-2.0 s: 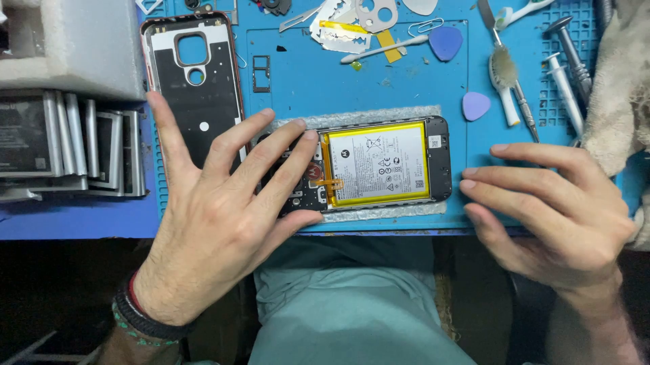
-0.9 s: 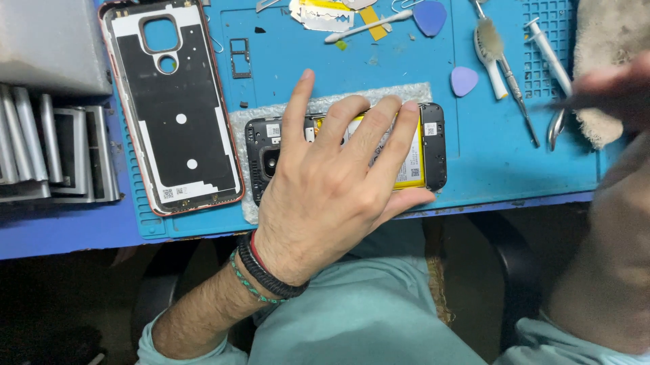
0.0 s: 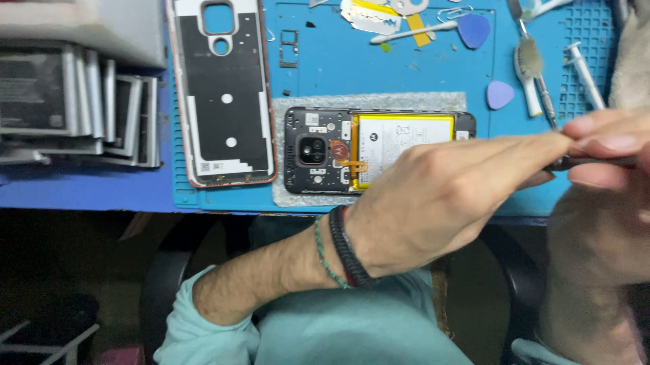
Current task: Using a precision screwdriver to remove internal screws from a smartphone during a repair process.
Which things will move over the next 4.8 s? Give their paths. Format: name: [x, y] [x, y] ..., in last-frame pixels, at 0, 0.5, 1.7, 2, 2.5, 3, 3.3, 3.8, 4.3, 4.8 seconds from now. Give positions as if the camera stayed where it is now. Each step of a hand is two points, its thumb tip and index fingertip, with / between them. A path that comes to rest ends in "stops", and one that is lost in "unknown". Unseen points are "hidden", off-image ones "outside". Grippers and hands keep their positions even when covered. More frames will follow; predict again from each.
dark precision screwdriver: [589, 160] [565, 155] [569, 150] [569, 139] [564, 147] [565, 150] [599, 146] [596, 145] [573, 157] [579, 157]
left hand: [517, 177]/[561, 139] [525, 182]/[552, 144] [456, 201]/[428, 124] [458, 195]/[428, 124] [461, 132]/[459, 163] [467, 127]/[462, 158] [495, 140]/[480, 166] [491, 135]/[478, 154] [428, 133]/[431, 145] [446, 128]/[434, 171]
right hand: [588, 180]/[634, 144] [587, 143]/[613, 124] [606, 166]/[618, 115] [606, 149]/[634, 100] [607, 141]/[640, 108] [590, 154]/[642, 108] [628, 117]/outside outside/[649, 103] [626, 151]/[602, 132] [642, 155]/[617, 128]

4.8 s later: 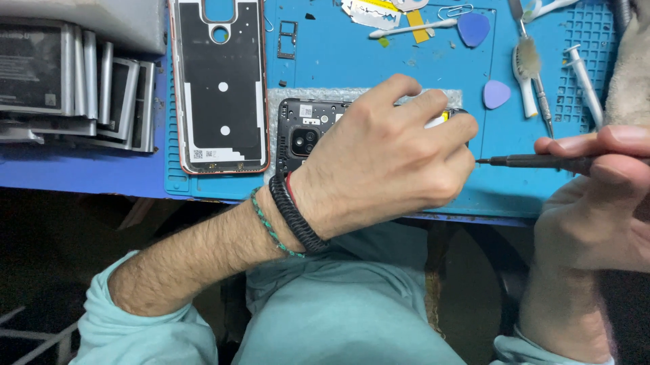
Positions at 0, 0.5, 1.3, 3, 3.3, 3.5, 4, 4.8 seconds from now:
dark precision screwdriver: [569, 162] [565, 162] [554, 136] [583, 148] [578, 147] [570, 146] [569, 140] [562, 131]
left hand: [437, 127]/[423, 170] [431, 127]/[417, 172] [434, 165]/[431, 191] [452, 137]/[437, 172] [469, 145]/[446, 182] [343, 89]/[327, 111] [184, 39]/[181, 52] [459, 131]/[489, 102]
right hand: [631, 162]/[609, 135] [612, 157]/[594, 135] [595, 142]/[625, 83] outside/[629, 121] [640, 128]/[601, 109] [634, 154]/[613, 121] [616, 145]/[595, 121] [599, 124]/outside

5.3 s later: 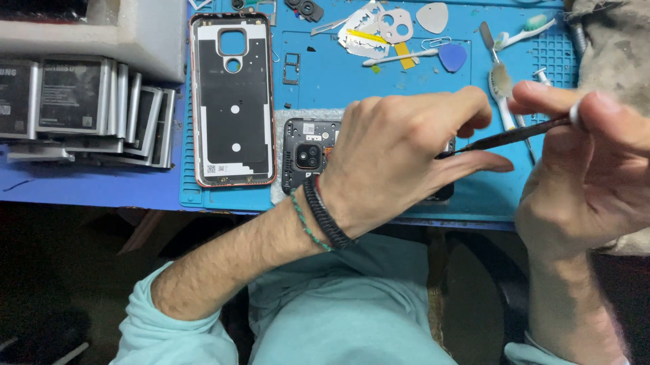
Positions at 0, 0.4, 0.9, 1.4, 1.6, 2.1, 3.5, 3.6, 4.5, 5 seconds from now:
dark precision screwdriver: [520, 134] [522, 120] [526, 115] [525, 123] [529, 124] [523, 114] [547, 128] [537, 128] [551, 131] [547, 134]
left hand: [512, 170]/[464, 133] [430, 132]/[433, 131] [445, 154]/[436, 134] [439, 133]/[425, 143] [437, 119]/[428, 153] [445, 145]/[431, 160] [427, 123]/[417, 149] [428, 125]/[417, 150] [421, 125]/[418, 154] [440, 142]/[433, 156]
right hand: [558, 134]/[594, 108] [540, 109]/[579, 79] [564, 114]/[581, 68] [561, 105]/[585, 71] [551, 110]/[580, 79] [559, 97]/[570, 64] [586, 106]/[612, 76] [570, 106]/[618, 69] [596, 108]/[582, 94] [599, 126]/[580, 102]

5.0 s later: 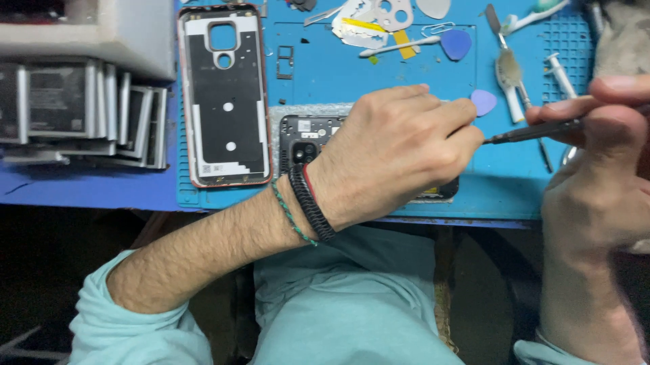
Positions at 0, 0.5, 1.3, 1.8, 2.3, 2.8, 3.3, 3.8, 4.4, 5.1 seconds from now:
dark precision screwdriver: [564, 126] [553, 127] [516, 141] [501, 132] [518, 131] [529, 110] [527, 120] [521, 110] [517, 95] [545, 111]
left hand: [446, 137]/[439, 152] [208, 95]/[227, 98] [372, 145]/[383, 121] [513, 173]/[460, 120] [436, 106]/[415, 142] [413, 113]/[415, 144] [427, 105]/[414, 142] [423, 115]/[416, 145] [433, 146]/[418, 157] [423, 121]/[410, 156]
right hand: [622, 117]/[601, 91] [615, 114]/[591, 93] [534, 140]/[565, 103] [532, 124]/[536, 96] [544, 119]/[574, 82] [576, 98]/[587, 57] [565, 100]/[588, 68] [571, 96]/[579, 55] [549, 78]/[565, 30] [577, 89]/[589, 51]

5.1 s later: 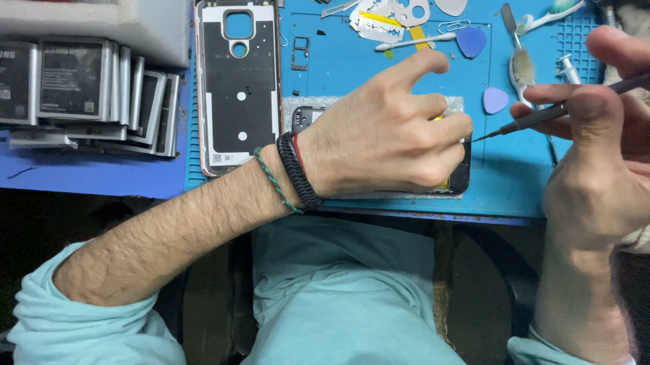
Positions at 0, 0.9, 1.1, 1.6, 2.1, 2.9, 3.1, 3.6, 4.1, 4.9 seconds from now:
dark precision screwdriver: [559, 109] [573, 119] [564, 124] [563, 117] [543, 90] [545, 80] [545, 76] [554, 68] [553, 79] [554, 60]
left hand: [438, 116]/[422, 152] [467, 120]/[447, 150] [418, 97]/[412, 119] [212, 71]/[236, 73] [415, 96]/[416, 85] [541, 132]/[519, 64] [459, 101]/[453, 101] [468, 119]/[447, 110] [479, 116]/[458, 106] [470, 85]/[431, 93]
right hand: [592, 88]/[604, 51] [619, 103]/[615, 60] [612, 106]/[567, 102] [613, 99]/[576, 93] [561, 59]/[565, 38] [560, 79]/[604, 12] [567, 43]/[612, 1] [587, 59]/outside [600, 37]/[623, 1] [592, 44]/outside

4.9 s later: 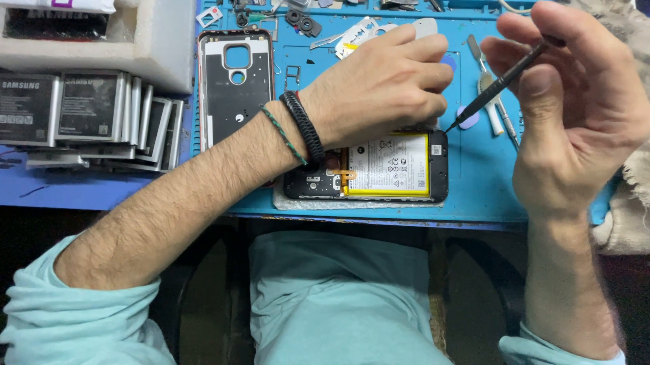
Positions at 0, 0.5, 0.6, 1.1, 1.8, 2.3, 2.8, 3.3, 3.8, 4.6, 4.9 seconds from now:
dark precision screwdriver: [504, 81] [509, 85] [509, 83] [510, 87] [503, 76] [564, 108] [564, 122] [489, 169] [480, 164] [254, 113] [283, 71]
opened smartphone with yellow-edged battery: [366, 163] [366, 164] [366, 165] [367, 164] [366, 166] [365, 166] [355, 170] [352, 170] [340, 166] stops
left hand: [444, 104]/[410, 111] [458, 130]/[428, 122] [457, 125]/[423, 119] [451, 99]/[425, 122] [446, 104]/[425, 130] [456, 122]/[432, 117] [437, 107]/[424, 127] [377, 218]/[377, 134] [373, 172]/[382, 163] [389, 188]/[388, 163] [385, 186]/[386, 157]
right hand: [531, 68]/[547, 19] [539, 58]/[562, 24] [544, 62]/[558, 24] [525, 55]/[553, 27] [536, 50]/[551, 13] [614, 94]/[610, 65] [609, 107]/[593, 79] [460, 135]/[450, 136] [454, 133]/[453, 128] [250, 117]/[225, 105] [264, 83]/[256, 59]

